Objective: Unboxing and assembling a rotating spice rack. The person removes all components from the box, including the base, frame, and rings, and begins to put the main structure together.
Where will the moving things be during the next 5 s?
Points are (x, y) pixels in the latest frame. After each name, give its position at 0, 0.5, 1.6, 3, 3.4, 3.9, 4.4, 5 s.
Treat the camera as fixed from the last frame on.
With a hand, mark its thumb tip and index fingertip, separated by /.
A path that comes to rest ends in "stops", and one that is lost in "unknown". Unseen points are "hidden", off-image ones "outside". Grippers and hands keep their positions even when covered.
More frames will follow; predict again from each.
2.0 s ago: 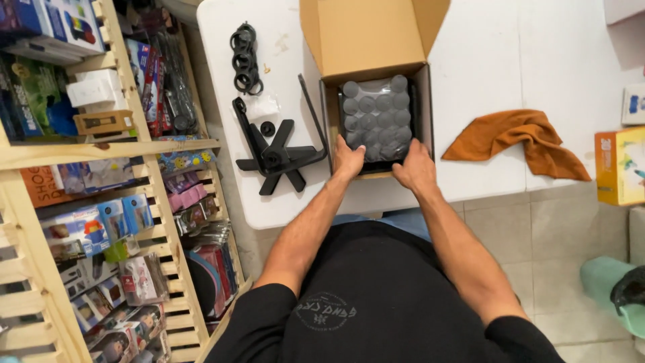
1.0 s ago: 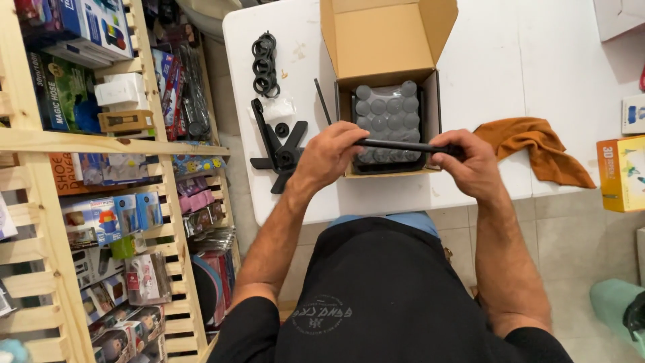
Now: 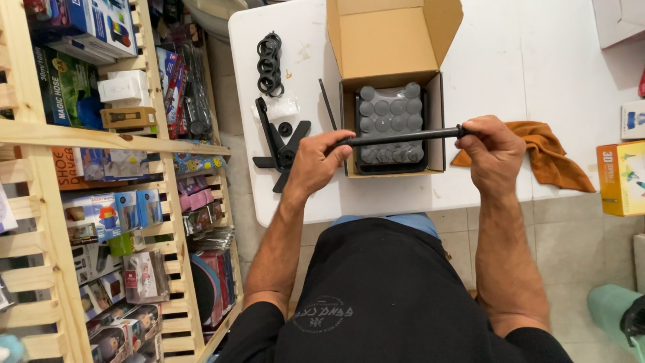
black plastic rod: (401, 137) (288, 136) (316, 106) stops
black U-shaped frame bracket: (391, 168) (391, 168) (391, 168) (393, 170) (396, 167) (401, 152) (424, 174) (408, 74)
left hand: (353, 147)/(354, 134) (300, 162)/(307, 166) (383, 146)/(362, 140) (378, 153)/(351, 139) (366, 158)/(353, 133) (336, 150)/(319, 109) (347, 149)/(341, 129) (338, 126)/(350, 110)
right hand: (462, 135)/(467, 124) (440, 142)/(445, 123) (397, 144)/(414, 133) (408, 149)/(425, 140) (428, 161)/(446, 133) (465, 139)/(473, 126) (489, 139)/(512, 114) (454, 141)/(473, 101)

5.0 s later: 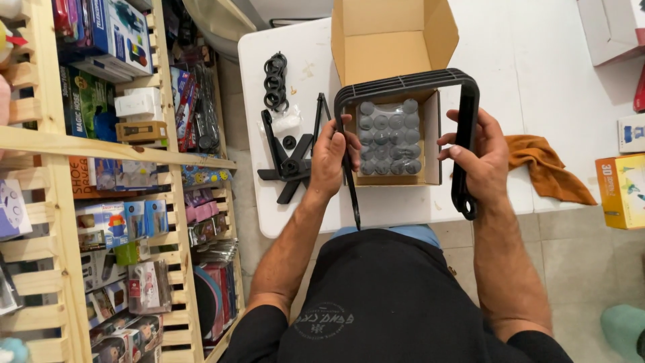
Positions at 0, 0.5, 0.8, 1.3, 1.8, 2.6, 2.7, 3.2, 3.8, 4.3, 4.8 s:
black U-shaped frame bracket: (405, 86) (436, 78) (326, 87) (295, 122) (295, 112) (291, 106) stops
plastic-wrapped pack of spice jars: (389, 137) (389, 137) (389, 137) (389, 137) (389, 137) (389, 138) (390, 139) (407, 132) (371, 168) (385, 175) (468, 175)
open cardboard box: (391, 111) (391, 111) (391, 111) (391, 111) (391, 111) (391, 111) (391, 111) (391, 111) (394, 109) (473, 66) (560, 55)
left hand: (339, 133)/(351, 119) (369, 180)/(362, 147) (307, 172)/(308, 179) (269, 170)/(269, 171) (274, 160)/(260, 156) (376, 136)/(358, 146) (377, 137)/(357, 146) (389, 148)/(366, 147) (347, 194)/(344, 169) (361, 209)/(357, 179) (438, 206)/(429, 181)
right hand: (450, 147)/(466, 110) (470, 142)/(489, 115) (414, 164)/(418, 128) (433, 158)/(435, 141) (407, 162)/(427, 146) (391, 136)/(403, 142) (389, 141)/(403, 146) (415, 155)/(429, 135) (435, 162)/(444, 163) (538, 108)/(534, 107) (624, 100)/(612, 111)

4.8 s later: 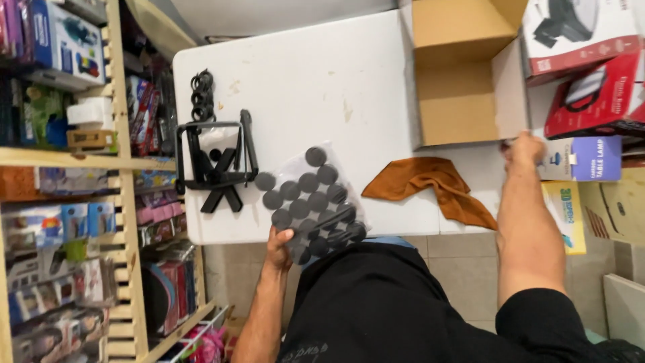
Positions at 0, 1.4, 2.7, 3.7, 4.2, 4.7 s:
black U-shaped frame bracket: (212, 126) (212, 126) (212, 126) (212, 126) (212, 126) (209, 110)
black U-shaped frame bracket: (224, 182) (224, 182) (224, 182) (234, 181) (265, 208) (294, 218)
plastic-wrapped pack of spice jars: (311, 206) (323, 153) (371, 51) stops
open cardboard box: (470, 81) (451, 92) stops
left hand: (292, 232)/(298, 206) (310, 187)/(300, 175) (316, 178)/(316, 167) (206, 179)/(206, 181) (221, 197)/(225, 194) (195, 168)/(197, 164)
right hand: (525, 129)/(515, 139) (348, 179)/(362, 169) (362, 157)/(375, 143) (293, 210)/(302, 200) (290, 187)/(298, 172) (322, 204)/(331, 183)

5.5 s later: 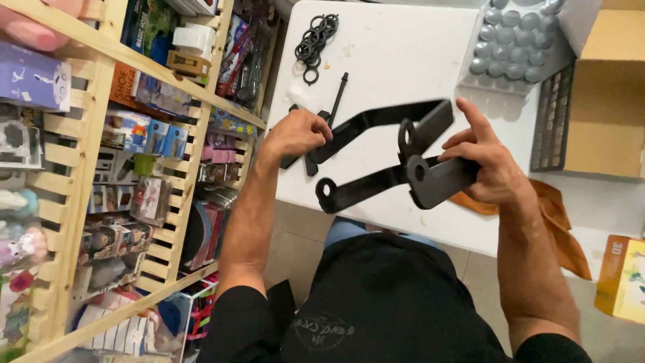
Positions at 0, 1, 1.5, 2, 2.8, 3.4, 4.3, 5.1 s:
black U-shaped frame bracket: (388, 117) (423, 191) (415, 176) (403, 186) (374, 192) (377, 195) (383, 153) (375, 138)
black U-shaped frame bracket: (403, 182) (438, 196) (435, 196) (466, 209) (473, 206) (461, 208) (426, 161) (427, 150)
left hand: (318, 142)/(331, 140) (383, 133)/(387, 131) (401, 154)/(386, 117) (376, 128)/(380, 99) (401, 110)/(410, 124) (423, 118)/(428, 128) (407, 106)/(416, 103) (330, 177)/(331, 171)
right hand: (452, 171)/(438, 160) (483, 170)/(458, 150) (484, 155)/(473, 143) (493, 161)/(476, 160) (467, 161)/(460, 163) (444, 160)/(441, 169) (428, 124)/(427, 124) (473, 181)/(479, 176)

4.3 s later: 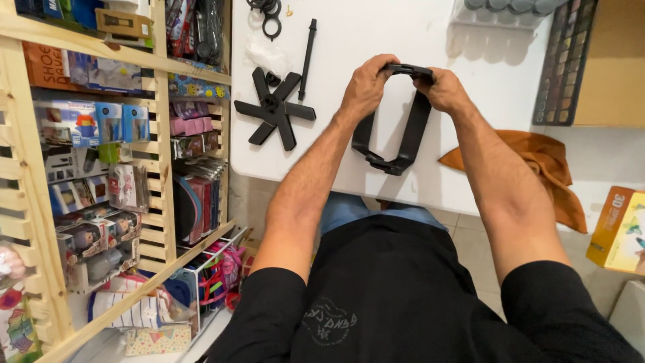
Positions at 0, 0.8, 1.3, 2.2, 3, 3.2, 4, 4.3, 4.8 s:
black U-shaped frame bracket: (365, 126) (345, 104) stops
black U-shaped frame bracket: (415, 126) (406, 112) stops
black star-shaped base pieces: (274, 109) (274, 109) (273, 105) (275, 138) (311, 160) (306, 161) (246, 147) (244, 156) (259, 153)
small round black knob: (270, 104) (270, 104) (270, 104) (253, 135) (267, 135) (263, 102) (240, 100) stops
left hand: (388, 69)/(399, 65) (309, 155)/(310, 147) (277, 114)/(254, 91) (278, 175)/(256, 144) (281, 137)/(273, 135) (272, 102)/(262, 101) (247, 168)/(241, 160) (249, 155)/(259, 167) (262, 156)/(276, 172)
right hand: (417, 82)/(415, 82) (467, 149)/(474, 141) (370, 199)/(378, 189) (288, 166)/(299, 142) (316, 187)/(327, 175) (312, 188)/(323, 174) (274, 167)/(266, 149) (243, 165)/(240, 145) (257, 162)/(255, 168)

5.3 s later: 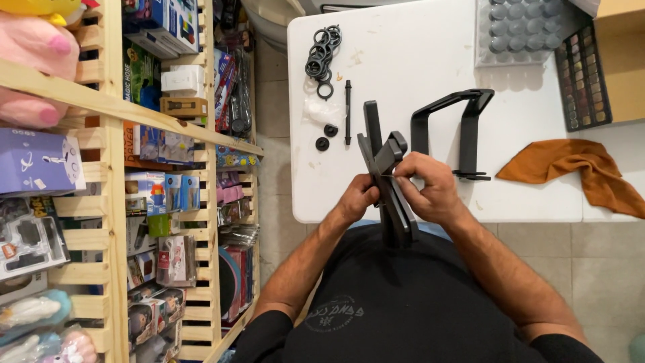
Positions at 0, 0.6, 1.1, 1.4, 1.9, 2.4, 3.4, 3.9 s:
black star-shaped base pieces: (384, 176) (388, 176) (394, 172) (396, 169) (397, 165) (396, 160) (398, 170) (401, 176)
left hand: (383, 187)/(383, 199) (392, 187)/(381, 195) (397, 185)/(372, 188) (401, 186)/(377, 187) (400, 181)/(377, 183) (399, 171)/(374, 186) (395, 186)/(366, 189) (397, 192)/(369, 187)
right hand: (396, 174)/(393, 178) (405, 182)/(403, 185) (422, 186)/(415, 173) (424, 179)/(422, 167) (426, 170)/(428, 161) (439, 162)/(437, 165) (481, 166)/(498, 152) (449, 150)/(456, 136)

